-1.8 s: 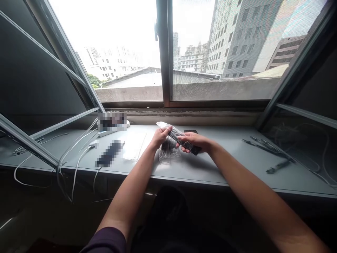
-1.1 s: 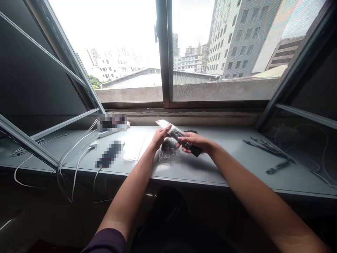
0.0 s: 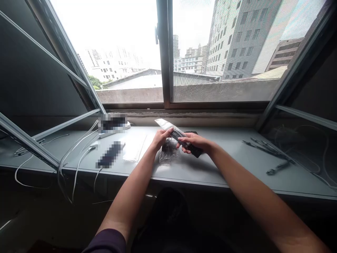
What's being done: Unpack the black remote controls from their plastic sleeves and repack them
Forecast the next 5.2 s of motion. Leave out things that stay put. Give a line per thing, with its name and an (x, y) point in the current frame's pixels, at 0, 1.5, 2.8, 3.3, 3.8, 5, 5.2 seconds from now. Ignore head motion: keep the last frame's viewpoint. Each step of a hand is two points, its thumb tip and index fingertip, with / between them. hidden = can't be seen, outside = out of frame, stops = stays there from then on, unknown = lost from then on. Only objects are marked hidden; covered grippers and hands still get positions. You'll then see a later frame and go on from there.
black remote control: (187, 143) (192, 134) (187, 150) (187, 144) (189, 140) (188, 138) (188, 138)
clear plastic sleeve: (169, 129) (163, 128) (164, 135) (164, 128) (156, 131) (170, 130) (166, 131)
left hand: (173, 128)/(175, 134) (167, 126)/(167, 127) (153, 124)/(159, 121) (164, 129)/(163, 125) (159, 128)/(156, 122) (169, 131)/(168, 126) (166, 130)/(164, 126)
right hand: (179, 139)/(178, 141) (184, 130)/(181, 131) (181, 153)/(175, 154) (179, 144)/(175, 144) (181, 139)/(176, 141) (180, 135)/(178, 137) (181, 133)/(178, 135)

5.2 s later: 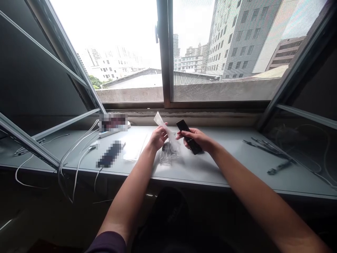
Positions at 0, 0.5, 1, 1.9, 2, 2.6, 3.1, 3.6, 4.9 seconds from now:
black remote control: (189, 137) (186, 143) (188, 140) (189, 139) (188, 138) (188, 137) (187, 135) (190, 133) (187, 131)
clear plastic sleeve: (167, 130) (167, 140) (170, 128) (134, 149) (134, 149) (135, 147) stops
left hand: (167, 130)/(165, 125) (171, 130)/(170, 132) (169, 127)/(168, 126) (139, 140)/(134, 140) (143, 140)/(135, 139) (152, 136)/(147, 131) (181, 123)/(181, 126) (167, 122)/(170, 125) (165, 124)/(169, 127)
right hand: (182, 133)/(179, 134) (180, 142)/(175, 145) (179, 135)/(176, 137) (181, 135)/(177, 135) (181, 135)/(177, 135) (182, 130)/(178, 133) (187, 125)/(180, 131) (191, 127)/(183, 127) (189, 125)/(183, 127)

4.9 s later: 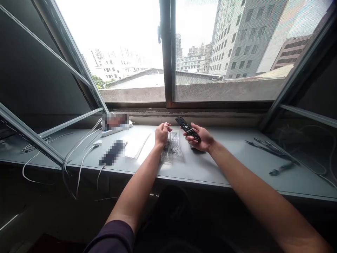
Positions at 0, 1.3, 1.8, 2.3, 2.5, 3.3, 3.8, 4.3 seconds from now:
black remote control: (188, 130) (185, 131) (184, 129) (186, 130) (185, 132) (184, 138) (183, 142) (184, 142)
right hand: (190, 124)/(184, 127) (186, 126)/(183, 130) (185, 131)/(185, 128) (184, 135)/(184, 129) (183, 135)/(184, 130) (182, 138)/(180, 135) (181, 141)/(180, 140) (181, 140)/(181, 139)

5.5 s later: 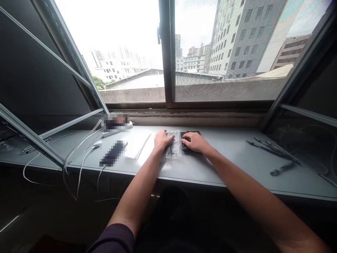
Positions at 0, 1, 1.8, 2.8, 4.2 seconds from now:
black remote control: (167, 148) hidden (181, 138) (185, 143) (185, 143)
clear plastic sleeve: (167, 151) hidden (180, 138) (183, 140) (176, 132)
right hand: (182, 140)/(182, 139) (182, 139)/(182, 139) (178, 137)/(178, 141) (177, 143)/(178, 147) (177, 141)/(178, 142)

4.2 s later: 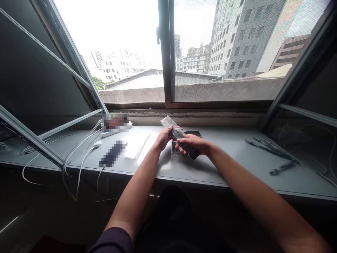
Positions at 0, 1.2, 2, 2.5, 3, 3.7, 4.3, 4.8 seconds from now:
black remote control: (185, 143) (189, 146) (194, 139) (191, 149) (194, 156) (193, 145) (192, 149) (192, 149)
clear plastic sleeve: (176, 132) (172, 129) (166, 130) (170, 132) (168, 141) (166, 131) (166, 132) (167, 137)
left hand: (174, 125)/(179, 129) (174, 126)/(176, 131) (169, 125)/(170, 124) (173, 127)/(174, 126) (161, 126)/(165, 124) (164, 131)/(163, 127) (170, 126)/(172, 124) (167, 129)/(165, 127)
right hand: (177, 141)/(177, 142) (177, 139)/(178, 142) (184, 129)/(181, 130) (178, 144)/(173, 146) (183, 158)/(173, 158) (181, 139)/(175, 138) (181, 143)/(174, 144) (179, 144)/(173, 143)

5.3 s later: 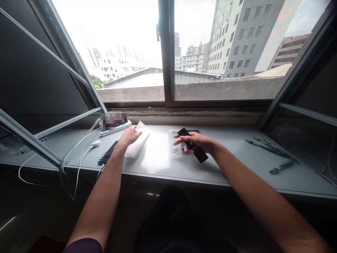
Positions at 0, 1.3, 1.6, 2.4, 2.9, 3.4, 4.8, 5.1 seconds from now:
black remote control: (193, 145) (194, 145) (187, 134) (187, 128) (185, 128) (186, 128) (186, 126) (184, 131)
left hand: (142, 132)/(139, 129) (186, 131)/(186, 128) (176, 121)/(176, 121) (167, 126)/(171, 128) stops
right hand: (181, 138)/(175, 138) (180, 137)/(179, 141) (185, 127)/(178, 134) (188, 127)/(184, 128) (183, 132)/(184, 128) (183, 128)/(184, 128) (184, 131)/(184, 126) (183, 134)/(181, 129)

